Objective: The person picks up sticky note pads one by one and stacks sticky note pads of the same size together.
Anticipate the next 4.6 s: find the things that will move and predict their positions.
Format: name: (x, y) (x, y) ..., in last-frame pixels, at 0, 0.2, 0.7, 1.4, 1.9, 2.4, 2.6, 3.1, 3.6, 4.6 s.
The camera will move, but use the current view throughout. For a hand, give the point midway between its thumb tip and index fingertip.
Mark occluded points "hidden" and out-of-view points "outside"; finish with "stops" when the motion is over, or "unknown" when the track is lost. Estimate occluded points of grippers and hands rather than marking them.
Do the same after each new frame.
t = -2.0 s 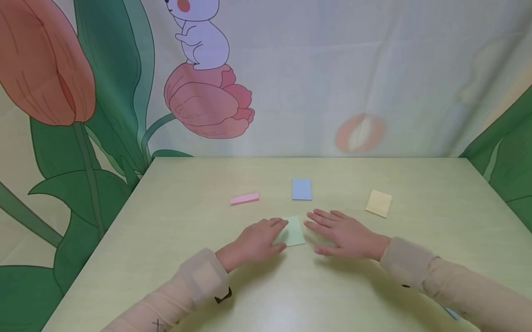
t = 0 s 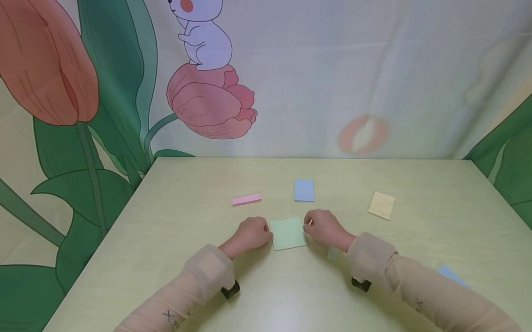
left hand: (262, 230) (262, 231) (265, 231) (265, 231) (264, 232) (262, 229) (259, 222) (264, 222) (263, 220) (301, 236)
right hand: (295, 220) (295, 221) (295, 223) (294, 226) (293, 228) (293, 228) (292, 222) (291, 221) (295, 217) (313, 225)

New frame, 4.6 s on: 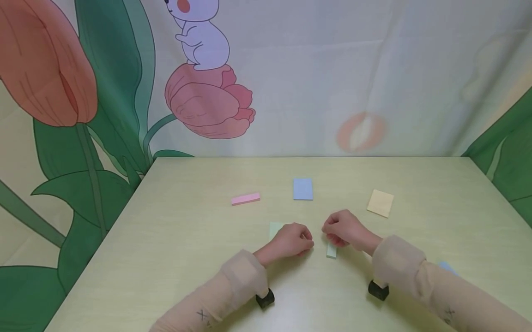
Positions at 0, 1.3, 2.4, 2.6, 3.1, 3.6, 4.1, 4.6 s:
left hand: (300, 234) (314, 241) (313, 229) (313, 228) (314, 227) (311, 229) (308, 233) (309, 242)
right hand: (312, 224) (321, 228) (321, 224) (321, 223) (321, 224) (323, 224) (333, 224) (346, 225)

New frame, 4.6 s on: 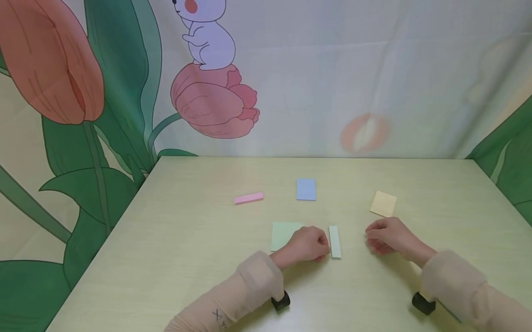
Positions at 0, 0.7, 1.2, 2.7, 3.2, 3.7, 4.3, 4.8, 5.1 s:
large blue square sticky note pad: (451, 275) (451, 275) (451, 275) (451, 275) hidden hidden (422, 284) (421, 283) (418, 282)
left hand: (312, 242) (328, 256) (341, 258) (355, 254) (355, 255) (356, 255) (358, 255) (364, 257) (370, 258)
right hand: (349, 226) (368, 229) (390, 235) unknown

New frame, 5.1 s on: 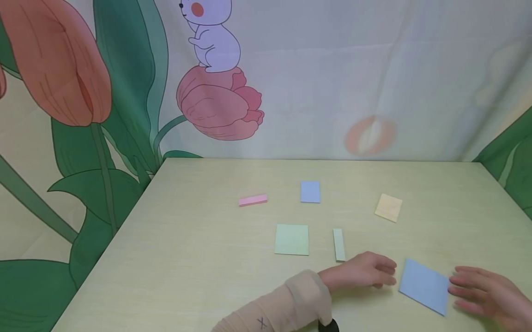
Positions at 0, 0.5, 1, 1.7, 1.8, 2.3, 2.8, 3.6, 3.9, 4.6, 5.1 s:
large blue square sticky note pad: (425, 286) (416, 283) (409, 278) (396, 267) (396, 267) (395, 266) (391, 264) (384, 255) (383, 252) stops
left hand: (375, 261) (374, 260) (369, 255) (359, 249) (355, 252) (354, 260) (352, 257) (346, 252) (345, 250) (343, 245) (341, 238)
right hand: (429, 261) (422, 259) (410, 253) (395, 244) (394, 247) (392, 260) (388, 256) (381, 248) (379, 245) (380, 238) (373, 239)

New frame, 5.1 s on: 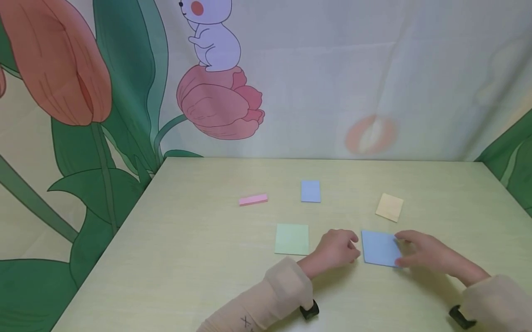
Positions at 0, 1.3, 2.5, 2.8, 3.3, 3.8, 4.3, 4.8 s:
left hand: (341, 239) (336, 236) (337, 236) (335, 235) (324, 229) (312, 220) (302, 217) (289, 216)

